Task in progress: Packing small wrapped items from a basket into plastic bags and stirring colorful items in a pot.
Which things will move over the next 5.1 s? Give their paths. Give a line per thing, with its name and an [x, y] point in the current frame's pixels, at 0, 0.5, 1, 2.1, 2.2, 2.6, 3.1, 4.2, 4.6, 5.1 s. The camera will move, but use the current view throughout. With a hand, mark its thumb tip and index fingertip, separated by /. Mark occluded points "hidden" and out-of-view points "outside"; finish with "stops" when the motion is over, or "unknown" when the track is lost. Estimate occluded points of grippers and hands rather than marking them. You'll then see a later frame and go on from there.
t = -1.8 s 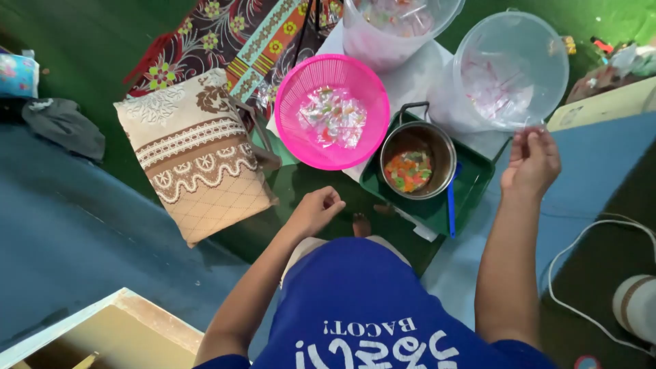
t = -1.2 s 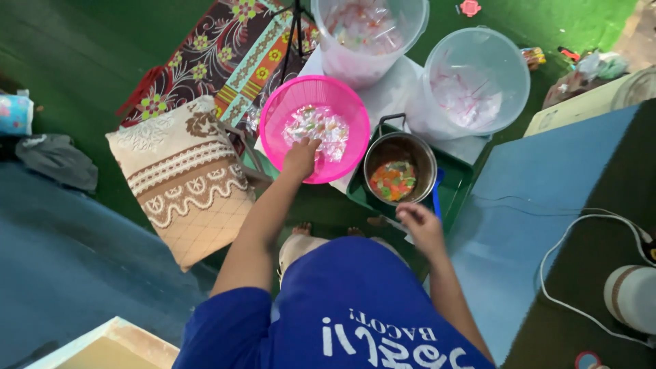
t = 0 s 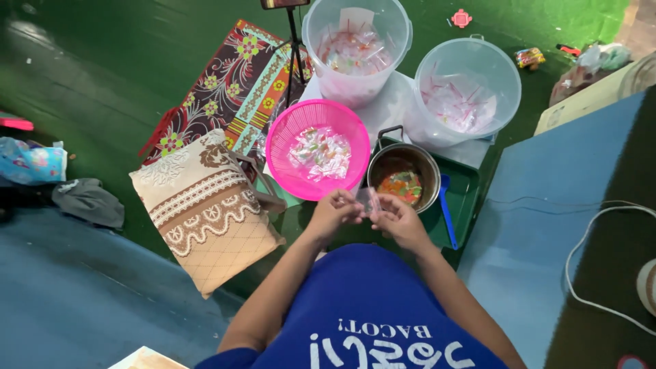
small clear zip bag: [368, 204] [358, 214] [358, 218] [364, 223] [369, 225] [394, 194] [420, 187] hidden hidden hidden
left hand: [357, 207]/[351, 199] [354, 220]/[350, 204] [358, 230]/[356, 227] [354, 226]/[352, 227] [361, 225]/[360, 229] [355, 217]/[354, 218] [358, 227]/[356, 226] [332, 175]/[328, 163] [318, 174]/[326, 153] [319, 161]/[319, 160]
right hand: [373, 218]/[378, 197] [365, 218]/[365, 215] [356, 230]/[362, 224] [376, 216]/[382, 200] [381, 218]/[372, 215] [409, 193]/[410, 189] [428, 187]/[430, 180] [404, 221]/[401, 212] [402, 238]/[402, 231] [401, 239]/[400, 232]

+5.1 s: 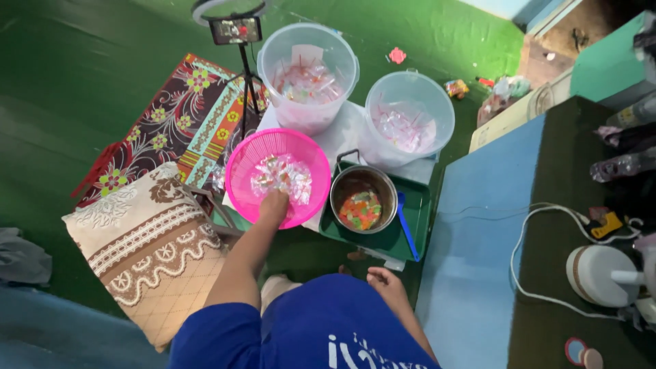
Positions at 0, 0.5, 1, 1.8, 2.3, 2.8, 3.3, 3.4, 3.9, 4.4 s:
small clear zip bag: hidden hidden hidden [312, 242] [348, 258] [353, 265] [352, 270] [352, 271] [349, 260] [351, 263]
left hand: [282, 202]/[281, 202] [281, 204]/[282, 200] [282, 201]/[280, 190] [313, 235]/[317, 240] [348, 264]/[344, 265] [349, 277]/[346, 265] [349, 273]/[348, 270] [348, 275]/[347, 272] [351, 281]/[346, 279] [352, 276]/[348, 279]
right hand: [369, 278]/[368, 271] [366, 280]/[364, 274] [365, 286]/[362, 280] [354, 268]/[347, 260] [351, 262]/[352, 259] [358, 261]/[356, 257] [353, 274]/[353, 270] [354, 273]/[354, 268] [347, 275]/[352, 269] [351, 268]/[350, 263]

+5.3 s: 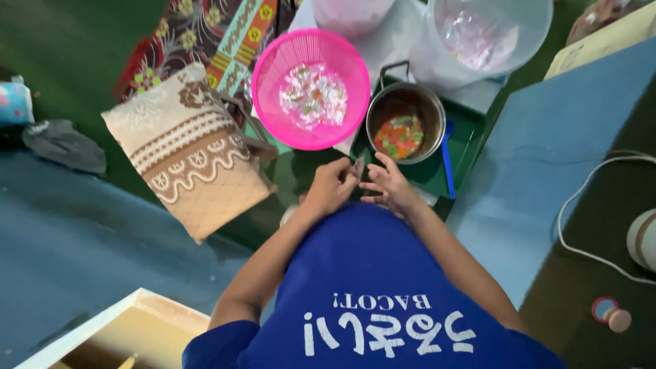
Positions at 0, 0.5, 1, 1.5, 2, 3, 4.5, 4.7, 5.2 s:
small clear zip bag: [357, 170] [404, 138] [416, 115] hidden hidden hidden hidden hidden hidden
small clear zip bag: hidden hidden hidden hidden hidden [335, 147] [286, 185] [301, 181] [365, 171]
left hand: [350, 177]/[350, 179] [353, 186]/[348, 187] [340, 191]/[339, 193] [327, 161]/[326, 159] [312, 103]/[309, 97] [323, 139]/[325, 125] [279, 201]/[278, 198] [300, 201]/[299, 198] [371, 191]/[367, 188]
right hand: [365, 175]/[375, 156] [422, 142]/[425, 138] [431, 113]/[432, 106] [503, 84]/[494, 81] [465, 246]/[465, 248] [375, 187]/[370, 174] [281, 201]/[298, 191] [300, 201]/[313, 190] [371, 179]/[370, 175]

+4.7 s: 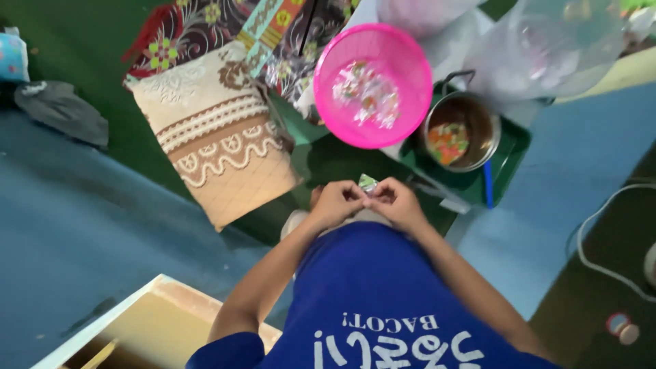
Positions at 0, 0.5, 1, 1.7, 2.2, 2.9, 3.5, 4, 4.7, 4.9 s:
small clear zip bag: [367, 186] [434, 182] [439, 177] [439, 169] [514, 109] hidden hidden hidden hidden hidden
small clear zip bag: hidden hidden hidden hidden hidden hidden hidden [407, 118] [469, 134] [471, 131]
left hand: [366, 205]/[365, 202] [437, 202]/[431, 198] [435, 184]/[429, 181] [429, 177]/[422, 169] [409, 169]/[407, 165] [389, 108]/[389, 99] [371, 89]/[367, 83] [409, 119]/[408, 107] [456, 141]/[452, 139] [470, 147]/[466, 148]
right hand: [365, 206]/[377, 195] [442, 191]/[439, 187] [441, 188]/[443, 188] [459, 170]/[458, 164] [529, 112]/[534, 103] [609, 81]/[611, 69] [486, 173]/[480, 168] [437, 135]/[440, 118] [476, 130]/[483, 122] [472, 142]/[476, 136]

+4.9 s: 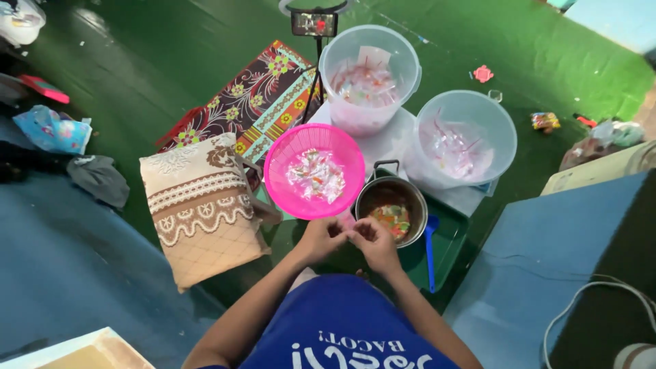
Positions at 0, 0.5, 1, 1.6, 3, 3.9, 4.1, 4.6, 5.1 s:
small clear zip bag: [347, 222] [332, 233] [330, 227] [337, 231] hidden hidden hidden hidden hidden
small clear zip bag: hidden hidden hidden hidden hidden [312, 163] [320, 175] [326, 225] [333, 225]
left hand: [347, 237]/[344, 237] [330, 235]/[330, 242] [321, 231]/[317, 236] [327, 235]/[327, 228] [314, 200]/[312, 194] [312, 168]/[309, 162] [329, 184]/[325, 172] [317, 219]/[320, 217] [332, 238]/[329, 234]
right hand: [347, 233]/[353, 227] [334, 236]/[335, 233] [333, 236]/[334, 236] [354, 231]/[352, 227] [445, 221]/[447, 215] [389, 265]/[391, 260] [356, 240]/[368, 223] [332, 233]/[334, 225] [328, 236]/[336, 228]

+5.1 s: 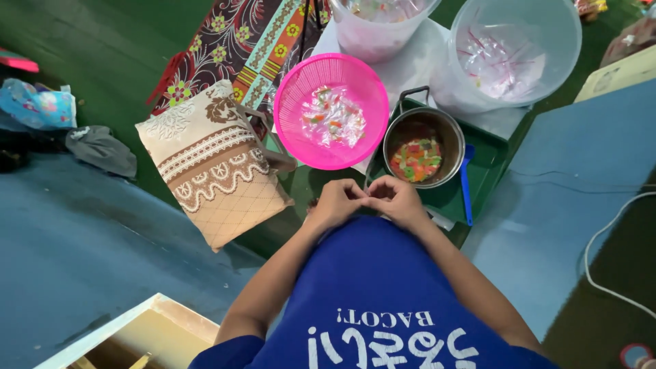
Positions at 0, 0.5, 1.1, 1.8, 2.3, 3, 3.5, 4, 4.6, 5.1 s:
small clear zip bag: [367, 188] [368, 190] [372, 194] [428, 168] [483, 128] hidden hidden hidden hidden hidden
small clear zip bag: hidden hidden hidden hidden hidden hidden hidden [336, 125] [378, 197] [360, 188]
left hand: [368, 202]/[363, 197] [366, 194]/[365, 197] [366, 193]/[362, 195] [368, 195]/[365, 195] [357, 197]/[357, 197] [335, 153]/[334, 149] [332, 133]/[332, 129] [349, 138]/[346, 136] [367, 209]/[359, 191] [347, 198]/[348, 192]
right hand: [363, 202]/[371, 191] [370, 192]/[372, 188] [388, 190]/[379, 181] [440, 169]/[440, 161] [496, 134]/[499, 127] [452, 178]/[455, 172] [446, 217]/[448, 214] [435, 204]/[436, 197] [383, 195]/[384, 188] [354, 193]/[370, 187]

